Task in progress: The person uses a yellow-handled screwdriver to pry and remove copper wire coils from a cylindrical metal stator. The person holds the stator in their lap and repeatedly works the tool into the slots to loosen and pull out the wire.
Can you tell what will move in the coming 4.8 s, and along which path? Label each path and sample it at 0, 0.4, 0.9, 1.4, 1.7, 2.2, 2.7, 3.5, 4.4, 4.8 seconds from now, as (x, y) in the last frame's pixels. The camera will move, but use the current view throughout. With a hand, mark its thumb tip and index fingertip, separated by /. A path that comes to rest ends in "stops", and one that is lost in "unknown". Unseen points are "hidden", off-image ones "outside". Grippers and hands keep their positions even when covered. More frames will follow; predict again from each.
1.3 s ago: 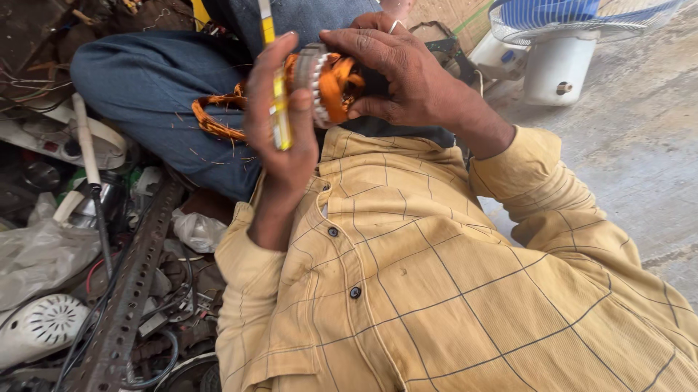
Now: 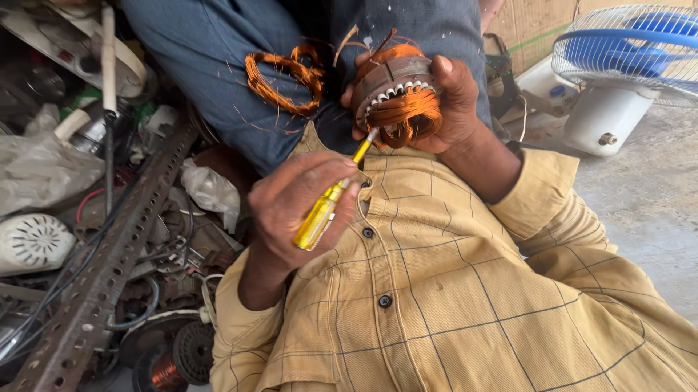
yellow-handled screwdriver: (332, 196) (346, 189) (342, 193) (354, 183) (361, 183) (352, 193) (341, 192) (365, 192) (333, 198) (342, 201)
metal stator with copper windings: (397, 94) (390, 100) (388, 107) (397, 90) (391, 87) (388, 89) (390, 97) (385, 92) (387, 102) (391, 96)
left hand: (354, 184)/(348, 165) (370, 172)/(360, 154) (371, 176)/(373, 157) (376, 163)/(377, 149) (379, 166)/(381, 146) (371, 174)/(369, 157) (367, 173)/(361, 157) (379, 156)/(381, 136) (361, 180)/(353, 167) (364, 183)/(364, 167)
right hand: (447, 60)/(365, 68) (435, 68)/(361, 74) (427, 81)/(359, 81) (442, 52)/(369, 67) (437, 58)/(366, 62) (433, 60)/(363, 60) (432, 68)/(358, 68) (428, 70)/(358, 67) (435, 73)/(360, 73) (440, 64)/(363, 69)

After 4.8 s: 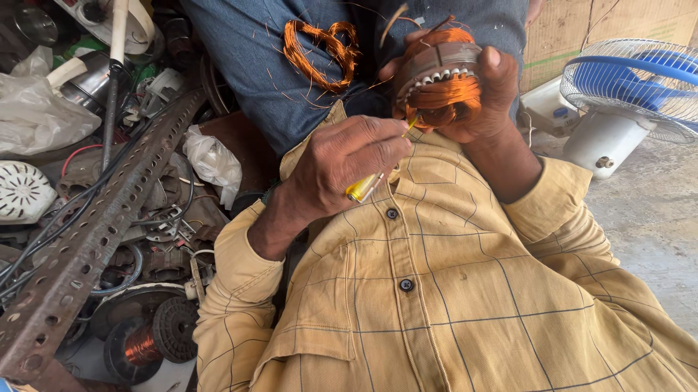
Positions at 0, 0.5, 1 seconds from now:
yellow-handled screwdriver: (375, 174) (387, 186) (278, 96)
left hand: (399, 160)/(406, 143) (414, 142)/(415, 127) (348, 85)/(341, 94)
right hand: (498, 51)/(414, 45) (490, 54)/(407, 48) (483, 52)/(397, 43)

